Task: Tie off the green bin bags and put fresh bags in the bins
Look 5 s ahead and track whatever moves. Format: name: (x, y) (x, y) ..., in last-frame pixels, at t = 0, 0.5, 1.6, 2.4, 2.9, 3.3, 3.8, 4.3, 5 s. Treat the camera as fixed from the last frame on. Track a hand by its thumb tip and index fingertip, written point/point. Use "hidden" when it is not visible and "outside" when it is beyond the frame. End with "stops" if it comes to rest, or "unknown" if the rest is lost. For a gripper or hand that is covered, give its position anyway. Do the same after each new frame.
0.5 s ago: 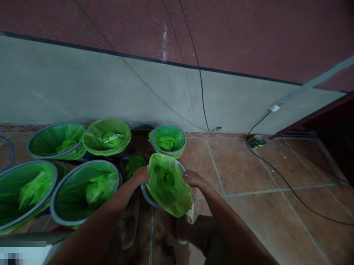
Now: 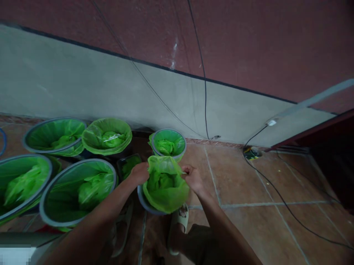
green drawstring bin bag: (165, 184) (164, 185) (161, 189) (163, 189) (158, 190) stops
left hand: (147, 172)/(150, 171) (154, 168)/(160, 166) (173, 161)/(175, 168) (179, 177)/(179, 183) (167, 167)/(169, 169) (169, 169)/(176, 167) (169, 165)/(171, 168) (162, 166)/(163, 171) (175, 171)/(173, 172)

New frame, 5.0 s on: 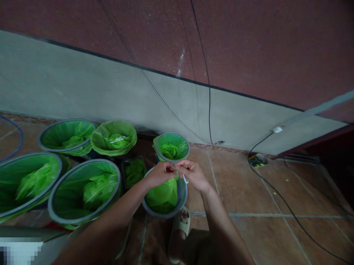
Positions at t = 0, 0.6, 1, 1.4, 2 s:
left hand: (178, 175)/(176, 176) (176, 167)/(174, 169) stops
right hand: (177, 165)/(176, 168) (175, 172)/(176, 175) (177, 171)/(175, 173) (175, 167)/(174, 170) (175, 167)/(174, 170)

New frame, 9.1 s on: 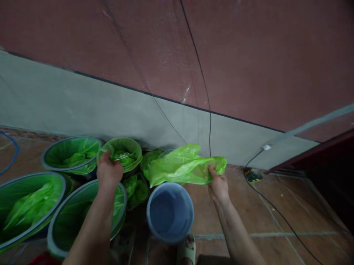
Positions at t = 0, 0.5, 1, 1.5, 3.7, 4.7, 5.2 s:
green drawstring bin bag: (185, 166) (189, 211) (195, 196) (185, 205) (193, 163) outside outside
left hand: (126, 160)/(119, 152) (185, 193)/(190, 188) (177, 183)/(176, 174) (186, 190)/(191, 183) unknown
right hand: (207, 166)/(206, 165) (211, 191)/(203, 190) (226, 195)/(223, 187) (196, 192)/(191, 186) (300, 201)/(297, 189) outside unknown

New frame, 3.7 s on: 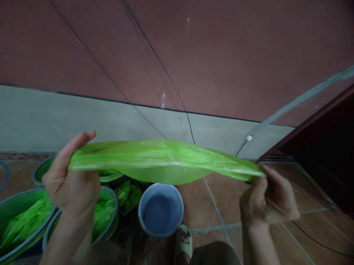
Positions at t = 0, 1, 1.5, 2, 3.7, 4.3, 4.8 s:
green drawstring bin bag: (166, 160) (132, 261) outside outside (130, 252) outside (150, 216)
right hand: (244, 177)/(244, 169) outside unknown

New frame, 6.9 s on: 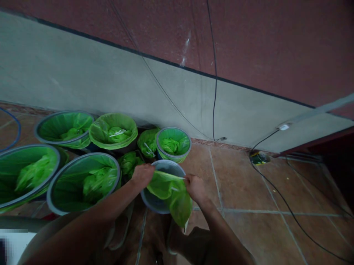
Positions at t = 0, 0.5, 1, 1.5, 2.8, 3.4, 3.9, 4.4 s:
green drawstring bin bag: (172, 194) (172, 197) (173, 194) (168, 202) (166, 202) (165, 205) (169, 204) (168, 195)
right hand: (185, 180)/(182, 182) (178, 190)/(179, 177) (179, 175)/(178, 178) (179, 181)/(183, 168) (187, 175)/(185, 177) (174, 174)/(172, 175) (175, 172)/(171, 172) unknown

